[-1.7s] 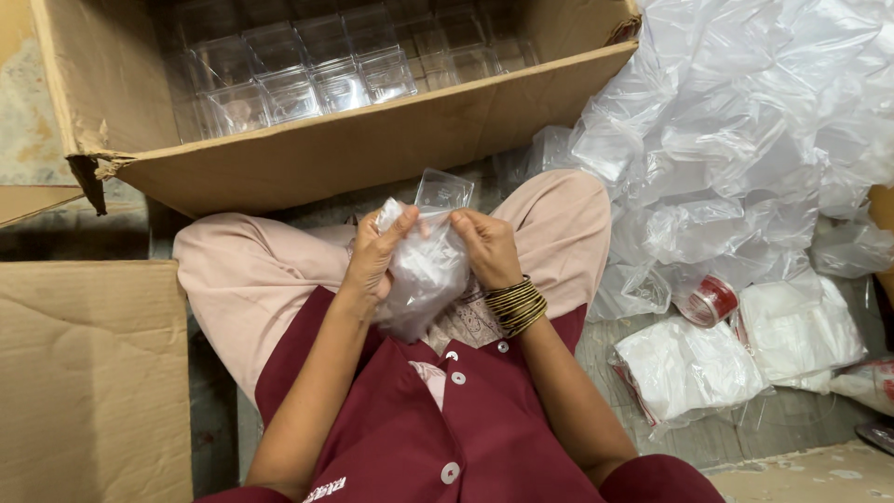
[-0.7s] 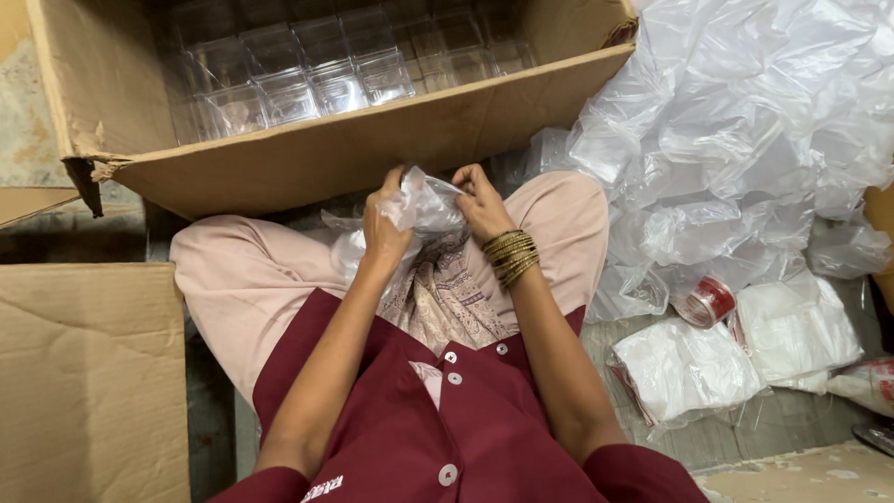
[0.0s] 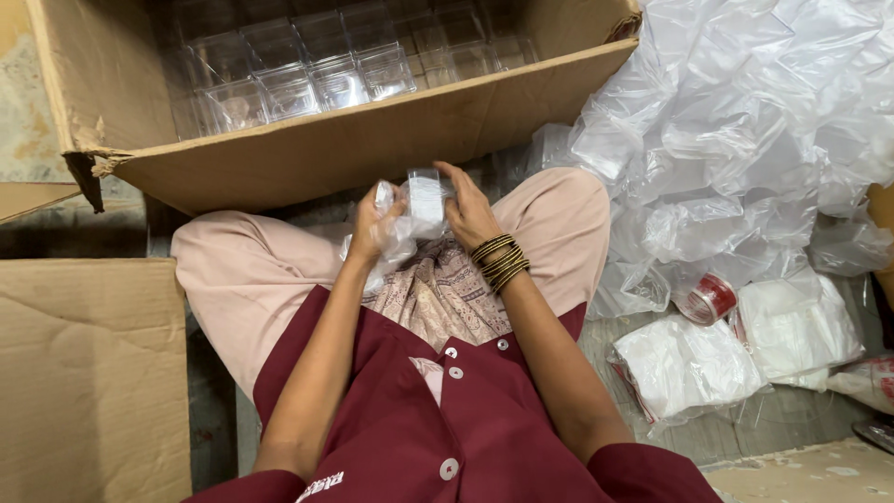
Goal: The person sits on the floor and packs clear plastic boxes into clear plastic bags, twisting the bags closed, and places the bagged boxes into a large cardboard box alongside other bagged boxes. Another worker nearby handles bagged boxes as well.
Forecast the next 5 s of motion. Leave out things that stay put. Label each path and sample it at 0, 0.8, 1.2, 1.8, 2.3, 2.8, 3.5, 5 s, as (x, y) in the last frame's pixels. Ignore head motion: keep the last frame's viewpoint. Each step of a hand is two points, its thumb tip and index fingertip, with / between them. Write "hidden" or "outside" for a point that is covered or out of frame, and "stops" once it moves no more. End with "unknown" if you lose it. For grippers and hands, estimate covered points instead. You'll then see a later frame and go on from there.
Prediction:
bunch of clear plastic bags: (380, 245) (359, 255) (394, 240) (424, 254) (417, 267) (413, 276) (383, 259) (405, 260)
clear plastic box: (426, 200) (402, 241) (657, 84) hidden hidden hidden hidden hidden
clear plastic bag: (422, 210) (393, 245) (668, 83) hidden hidden hidden hidden hidden
clear plastic box: hidden hidden (441, 199) (441, 199) (441, 199) (441, 199) (410, 206) hidden
clear plastic bag: hidden hidden hidden hidden (426, 248) (440, 236) (395, 213) hidden
left hand: (414, 197)/(407, 190) (399, 192)/(403, 198) (369, 188)/(397, 207) (426, 204)/(437, 205) (416, 202)/(419, 204) (429, 236)/(431, 230) (392, 184)/(398, 172) (448, 200)/(444, 190)
right hand: (452, 198)/(441, 164) (424, 215)/(416, 213) (772, 88)/(755, 99) (504, 180)/(514, 141) (447, 207)/(448, 218) (467, 207)/(466, 186) (429, 193)/(425, 172) (717, 55)/(720, 49)

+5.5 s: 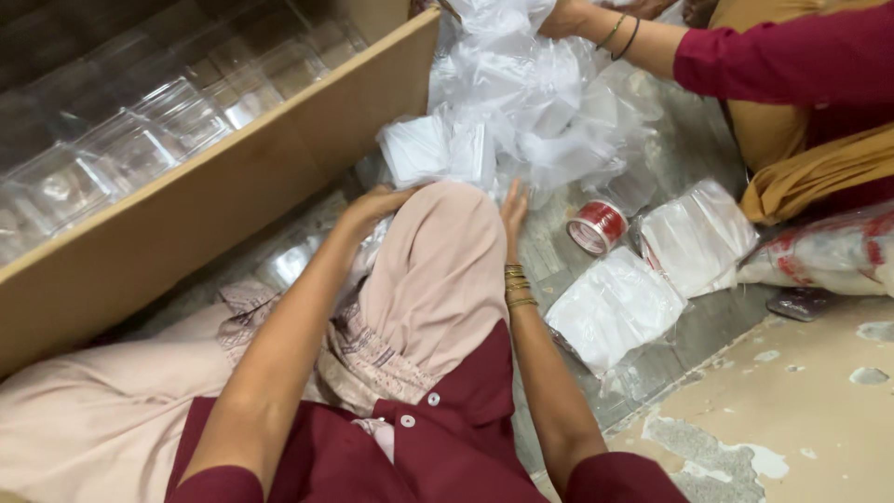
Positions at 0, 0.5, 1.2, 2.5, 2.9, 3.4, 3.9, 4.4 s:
bunch of clear plastic bags: (370, 249) (420, 177) (251, 184) (216, 175) (220, 196) (214, 276) (230, 274) (221, 279)
large open cardboard box: (161, 154) (161, 154) (161, 154) (134, 116) (142, 107) (201, 132) (196, 141) (207, 148)
pile of bagged plastic boxes: (517, 105) (528, 43) (514, 1) hidden (574, 9) (598, 53) (580, 2) (565, 18)
left hand: (438, 181)/(435, 191) (474, 94)/(473, 111) (300, 72)/(221, 20) (259, 83)/(226, 71) (275, 104)/(248, 90) (250, 204)/(223, 199) (245, 225)/(212, 215) (225, 233)/(192, 233)
right hand: (463, 200)/(524, 159) (450, 116)/(500, 83) (439, 79)/(460, 67) unknown

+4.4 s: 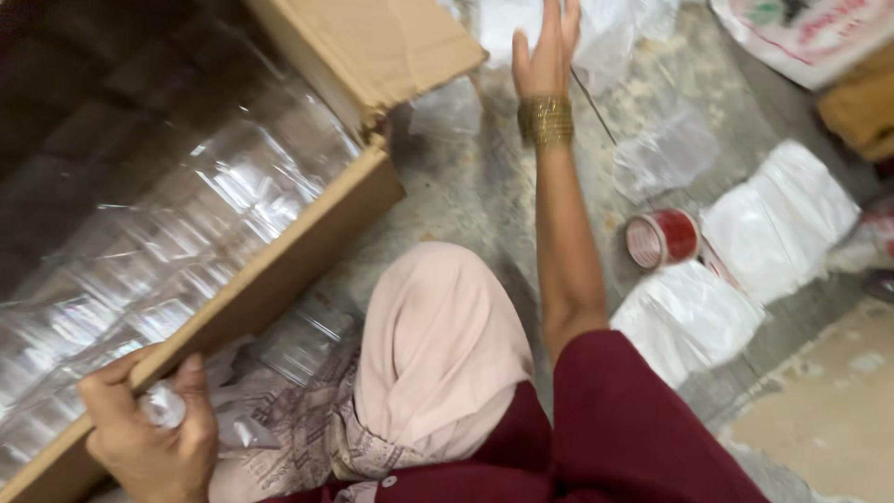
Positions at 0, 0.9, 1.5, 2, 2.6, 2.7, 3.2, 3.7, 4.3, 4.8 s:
bunch of clear plastic bags: (203, 416) (213, 403) (221, 415) (184, 422) outside (252, 456) (333, 386) (332, 394) (321, 396) (317, 425)
large open cardboard box: (161, 231) (133, 242) (135, 246) (101, 266) (27, 325) stops
pile of bagged plastic boxes: (573, 21) outside outside stops
clear plastic box: hidden hidden hidden hidden hidden hidden hidden (137, 201) (110, 217) (358, 302)
left hand: (193, 360)/(155, 373) (199, 343)/(160, 349) (225, 350)/(186, 349) (231, 332)/(196, 327) (225, 426)/(229, 398) (235, 385)/(243, 367) (315, 323)/(290, 295) (326, 326)/(311, 297) (333, 336)/(330, 316) (325, 363)/(324, 356)
right hand: (511, 23)/outside outside (425, 94)/(473, 31) (430, 47)/outside (444, 93)/(464, 96) (273, 45)/(337, 51) outside/(62, 118) (36, 270)/(64, 177) (30, 309)/(59, 221) (326, 362)/(339, 282)

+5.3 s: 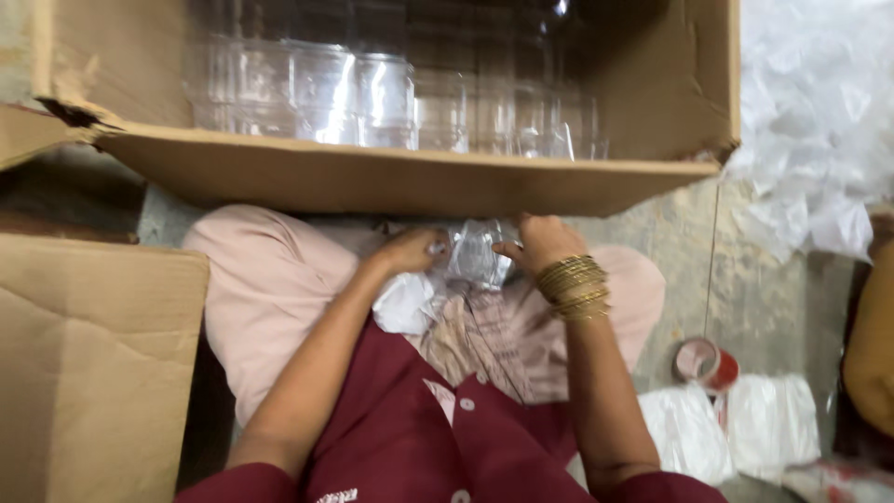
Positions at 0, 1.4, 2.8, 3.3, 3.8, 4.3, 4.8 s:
bunch of clear plastic bags: (405, 302) (415, 293) (459, 360) (453, 341) (461, 342) stops
clear plastic box: (384, 89) (393, 89) (511, 252) stops
left hand: (447, 256)/(448, 250) (446, 250)/(442, 215) (449, 261)/(477, 249) (471, 268)/(473, 266) (479, 275)/(477, 261) (479, 278)/(475, 269) (475, 280)/(475, 278)
right hand: (489, 239)/(511, 215) (368, 93)/(390, 40) (481, 303)/(494, 277) (489, 283)/(489, 296) (503, 281)/(495, 280) stops

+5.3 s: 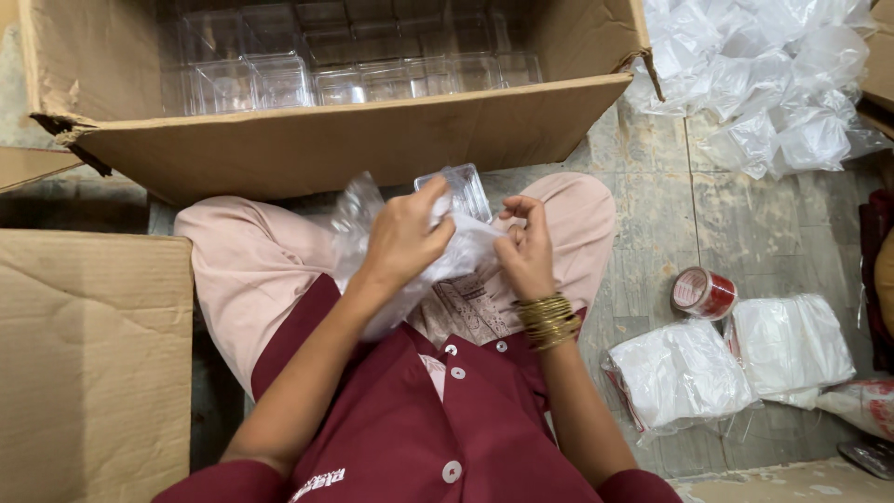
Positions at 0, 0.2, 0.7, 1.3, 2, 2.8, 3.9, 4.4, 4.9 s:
bunch of clear plastic bags: (391, 265) (360, 238) (415, 277) (421, 288) (407, 276) (415, 280) (401, 257) (413, 249) (407, 256)
clear plastic box: (455, 196) (452, 194) (452, 198) (519, 224) hidden hidden hidden hidden hidden
clear plastic bag: (461, 245) (458, 232) (448, 226) (523, 228) hidden hidden hidden hidden hidden
clear plastic bag: hidden hidden hidden hidden hidden (422, 258) (428, 221) (433, 225) (399, 230)
left hand: (449, 223)/(443, 203) (460, 203)/(442, 162) (444, 190)/(438, 202) (433, 216)/(446, 226) (401, 213)/(401, 219) (423, 224)/(424, 224) (425, 198)/(413, 173) (427, 214)/(431, 180) (396, 206)/(400, 205)
right hand: (503, 238)/(511, 204) (492, 229)/(491, 200) (481, 215)/(466, 202) (588, 192)/(574, 200) outside (448, 232)/(446, 234) (474, 211)/(471, 197) (457, 207)/(480, 184) (451, 246)/(463, 189)

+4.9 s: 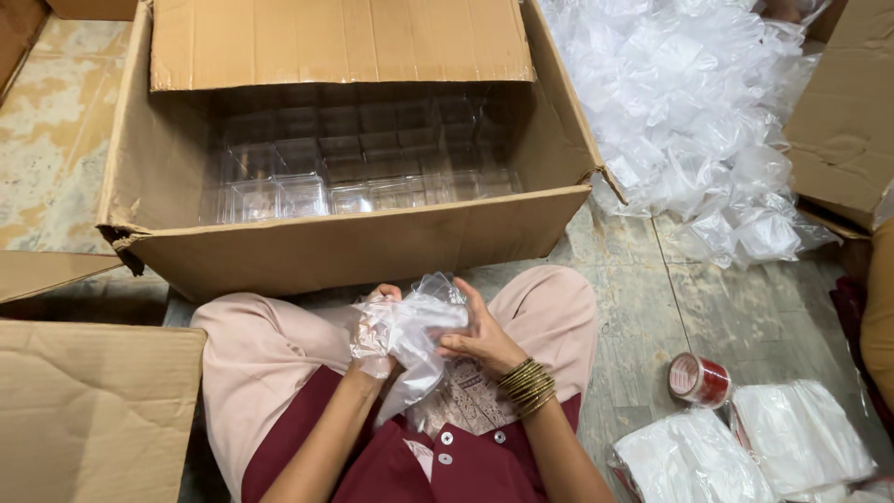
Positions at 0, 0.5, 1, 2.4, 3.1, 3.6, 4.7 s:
bunch of clear plastic bags: (405, 349) (410, 369) (373, 393) (384, 375) (384, 386) (381, 388) (390, 392)
clear plastic box: (440, 307) (446, 310) (470, 303) (420, 309) (412, 324) (411, 324) (416, 335)
clear plastic bag: (398, 324) (372, 356) (335, 382) (348, 375) (353, 384) (351, 385) (359, 403)
left hand: (396, 302)/(399, 301) (397, 324)/(408, 319) (393, 344)/(395, 325) (375, 319)/(394, 289) (397, 323)/(408, 298) (396, 324)/(411, 303) (397, 344)/(413, 308)
right hand: (446, 338)/(457, 285) (452, 323)/(459, 286) (493, 298)/(481, 275) (413, 344)/(434, 284) (406, 362)/(418, 286) (404, 362)/(418, 289) (411, 372)/(415, 300)

